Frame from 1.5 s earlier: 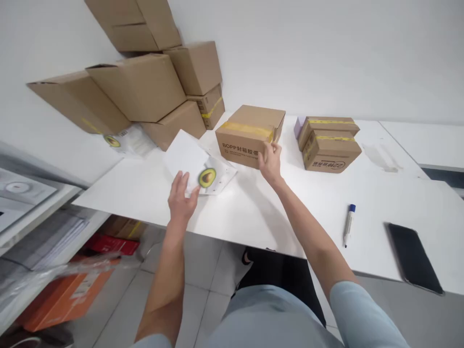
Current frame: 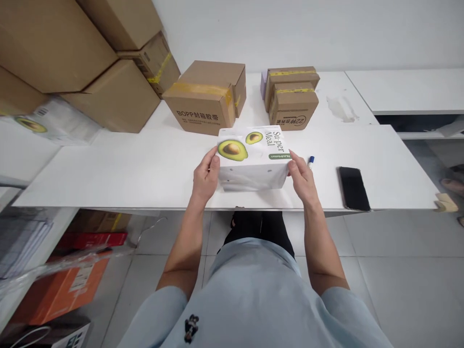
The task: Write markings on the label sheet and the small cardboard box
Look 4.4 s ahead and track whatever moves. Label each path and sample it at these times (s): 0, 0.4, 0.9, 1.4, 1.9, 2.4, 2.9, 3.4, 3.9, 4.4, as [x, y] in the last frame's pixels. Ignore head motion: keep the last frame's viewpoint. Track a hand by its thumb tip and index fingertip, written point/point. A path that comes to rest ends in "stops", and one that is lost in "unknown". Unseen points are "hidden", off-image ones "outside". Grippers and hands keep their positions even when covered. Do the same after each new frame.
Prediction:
white avocado-print box: [253, 158] [254, 155] [257, 169] [257, 160] [241, 169] [236, 171] stops
white marker with blue cap: [310, 162] [310, 162] [309, 166] [307, 169] [306, 171] [307, 166] [331, 160] [318, 151] [315, 150] [301, 161]
left hand: [216, 157]/[214, 146] [232, 182]/[221, 158] [218, 161]/[205, 142] [222, 150]/[218, 135] [277, 189]/[269, 162] [284, 188]/[268, 163] [285, 186]/[267, 165] [283, 187]/[265, 169] stops
right hand: [291, 162]/[287, 149] [280, 176]/[284, 156] [296, 161]/[299, 148] [291, 151]/[287, 146] [299, 162]/[303, 170] [306, 175]/[308, 181] [300, 151]/[292, 154] [282, 153]/[280, 160] [280, 153]/[279, 160] [295, 169]/[302, 168]

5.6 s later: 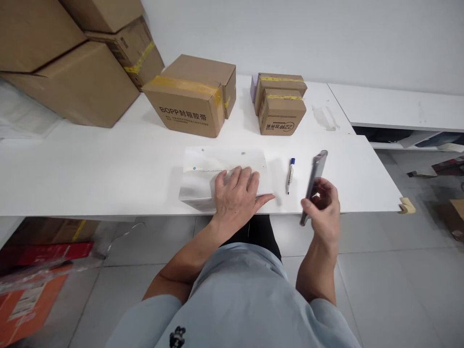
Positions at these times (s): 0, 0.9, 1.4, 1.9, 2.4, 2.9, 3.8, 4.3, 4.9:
white avocado-print box: [225, 176] [225, 176] [225, 176] [225, 176] [225, 176] [225, 176] [178, 138] [177, 126] [177, 126]
black smartphone: [314, 187] [274, 180] [273, 180] [276, 179] [325, 179] [331, 183] [335, 188] stops
left hand: [272, 194]/[259, 175] [255, 192]/[259, 176] [255, 192]/[258, 175] [261, 192]/[257, 175] [264, 194]/[258, 174] [251, 197]/[243, 175] [167, 147]/[123, 124] [175, 154]/[151, 140] unknown
right hand: [307, 194]/[318, 181] [259, 199]/[289, 175] [257, 198]/[288, 174] [260, 196]/[290, 172] [312, 183]/[331, 179] [318, 178]/[333, 178] [207, 153]/[211, 134] [244, 134]/[250, 123] [290, 111]/[294, 111]

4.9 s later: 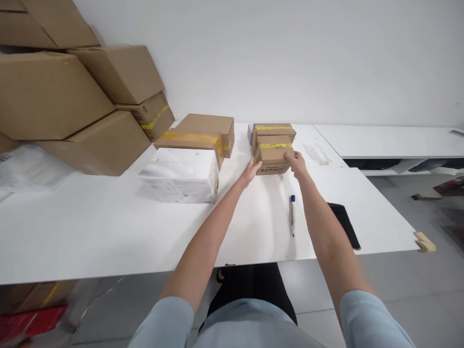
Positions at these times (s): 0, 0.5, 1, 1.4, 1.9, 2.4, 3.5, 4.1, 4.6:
white marker with blue cap: [292, 215] [292, 215] [294, 212] [325, 220] [335, 245] [290, 235] [316, 245] [306, 246] [333, 253]
small cardboard box with yellow tape: [274, 155] [252, 205] [252, 213] [252, 211] [253, 213] [246, 224] [269, 221] [262, 211] [262, 209]
right hand: [285, 154]/[289, 153] [276, 224]/[275, 211] [289, 216]/[295, 219] [325, 219]/[319, 227] [320, 229]/[316, 223] [276, 226]/[280, 218] [305, 227]/[303, 223] [286, 235]/[292, 229] [328, 237]/[319, 225]

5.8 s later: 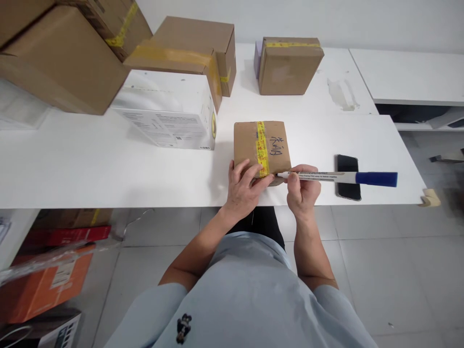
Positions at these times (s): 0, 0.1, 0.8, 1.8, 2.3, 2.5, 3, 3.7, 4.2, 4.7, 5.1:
white marker with blue cap: [337, 177] [336, 176] [349, 173] [310, 170] stops
black smartphone: [349, 177] [349, 177] [349, 177] [348, 175] [343, 174] [345, 184] [290, 192] [282, 191] [284, 190] [283, 191] [328, 179]
right hand: [289, 173]/[288, 173] [289, 172]/[287, 172] [306, 166]/[300, 170] [331, 175]/[361, 175] [329, 176]/[348, 174] [334, 190]/[331, 179] [273, 209]/[299, 186] [267, 205]/[294, 180] [267, 204]/[296, 181] [268, 204]/[295, 181] [308, 183]/[335, 173]

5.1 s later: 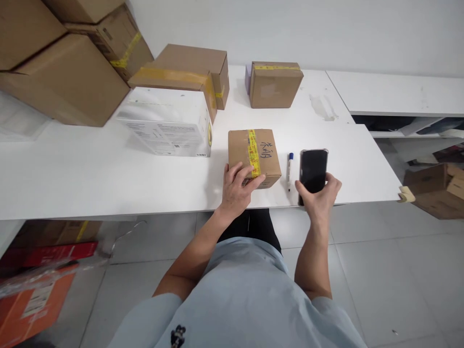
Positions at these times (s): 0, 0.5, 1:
black smartphone: [312, 176] [325, 176] [329, 178]
small cardboard box with yellow tape: [254, 159] [254, 157] [241, 159]
left hand: [247, 179]/[263, 175] [243, 179]/[260, 176] [214, 172]/[229, 171]
right hand: [296, 182]/[320, 172] [314, 176]/[331, 178] [260, 149]/[264, 146]

